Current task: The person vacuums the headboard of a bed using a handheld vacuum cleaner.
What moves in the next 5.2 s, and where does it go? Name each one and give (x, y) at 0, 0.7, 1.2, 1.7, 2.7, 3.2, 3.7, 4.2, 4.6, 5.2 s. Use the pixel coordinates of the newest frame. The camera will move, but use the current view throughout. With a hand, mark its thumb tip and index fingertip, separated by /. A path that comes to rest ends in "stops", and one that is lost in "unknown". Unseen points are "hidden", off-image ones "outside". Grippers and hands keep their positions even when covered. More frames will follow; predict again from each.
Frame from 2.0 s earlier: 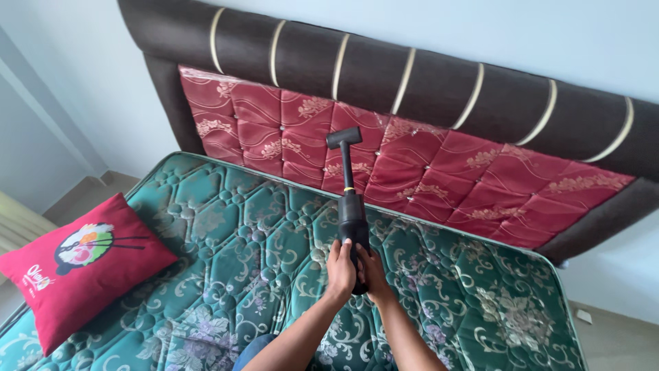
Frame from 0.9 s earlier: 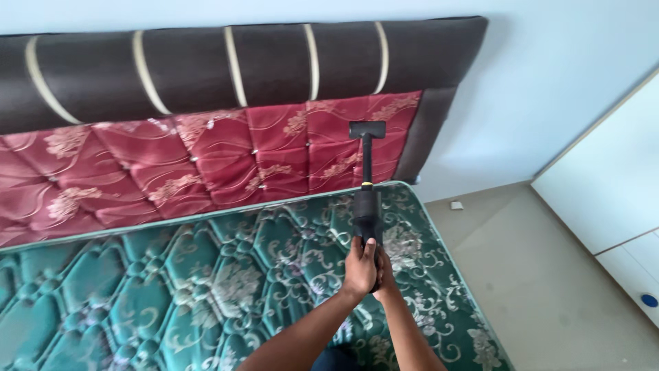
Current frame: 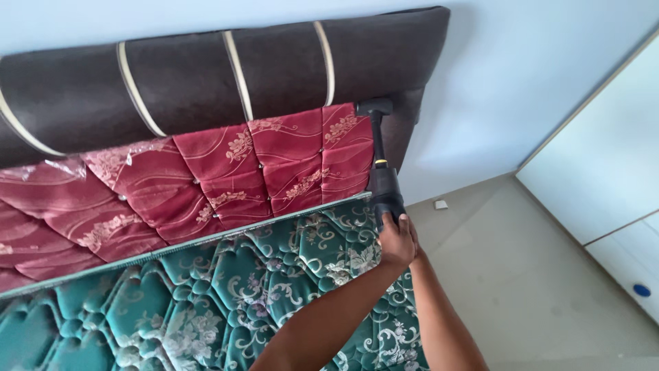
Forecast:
black handheld vacuum cleaner: (384, 181) (335, 206) (293, 213) (258, 221) (140, 252) (92, 261) (46, 261) outside outside outside
left hand: (402, 214)/(393, 213) (345, 241)/(340, 240) (305, 249)/(307, 254) (264, 260)/(267, 260) (147, 292)/(153, 290) (98, 301)/(107, 300) (56, 303)/(70, 302) outside outside outside
right hand: (378, 232)/(385, 214) (350, 249)/(356, 232) (309, 256)/(309, 241) (282, 260)/(284, 248) (187, 270)/(177, 264) (146, 273)/(149, 273) (103, 276)/(112, 263) outside outside outside

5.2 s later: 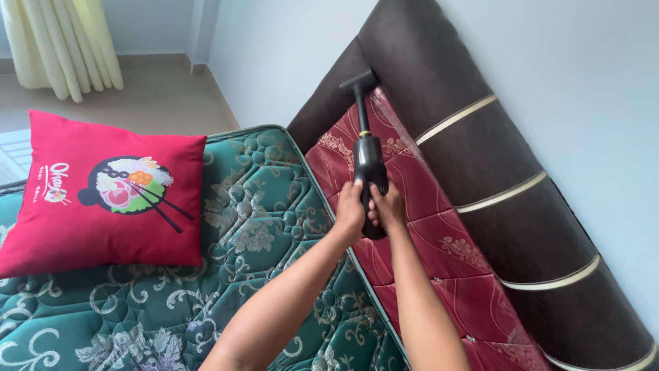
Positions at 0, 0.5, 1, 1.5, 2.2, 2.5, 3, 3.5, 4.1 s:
black handheld vacuum cleaner: (368, 153) (358, 130) (339, 118) (343, 129) (360, 147) (376, 167) (399, 221) (427, 274) outside
left hand: (358, 181)/(364, 187) (349, 149)/(357, 157) (332, 132)/(351, 150) (347, 128)/(327, 119) (366, 149)/(353, 143) (379, 172)/(366, 166) (405, 222)/(389, 211) (431, 279)/(410, 260) outside/(468, 347)
right hand: (371, 184)/(374, 183) (362, 155)/(365, 163) (345, 153)/(344, 157) (343, 158)/(344, 168) (351, 178)/(349, 189) (364, 203)/(362, 214) (388, 262)/(383, 277) (414, 325)/(407, 337) outside

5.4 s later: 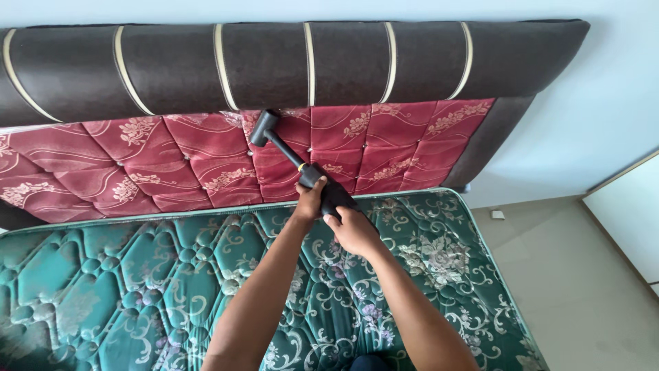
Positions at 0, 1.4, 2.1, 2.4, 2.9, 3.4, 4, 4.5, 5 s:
black handheld vacuum cleaner: (313, 178) (369, 188) (404, 187) (413, 186) (440, 182) (463, 174) (495, 165) (510, 163) (529, 154)
left hand: (324, 178)/(308, 181) (380, 191)/(347, 189) (414, 194)/(371, 185) (423, 193)/(378, 182) (450, 191)/(407, 176) (470, 185)/(426, 168) (498, 178)/(453, 158) (515, 174)/(473, 150) (533, 164)/(491, 141)
right hand: (325, 215)/(335, 224) (381, 231)/(380, 237) (417, 233)/(413, 239) (426, 231)/(422, 240) (452, 227)/(446, 236) (479, 218)/(472, 227) (512, 207)/(502, 216) (529, 203)/(517, 211) (548, 190)/(535, 201)

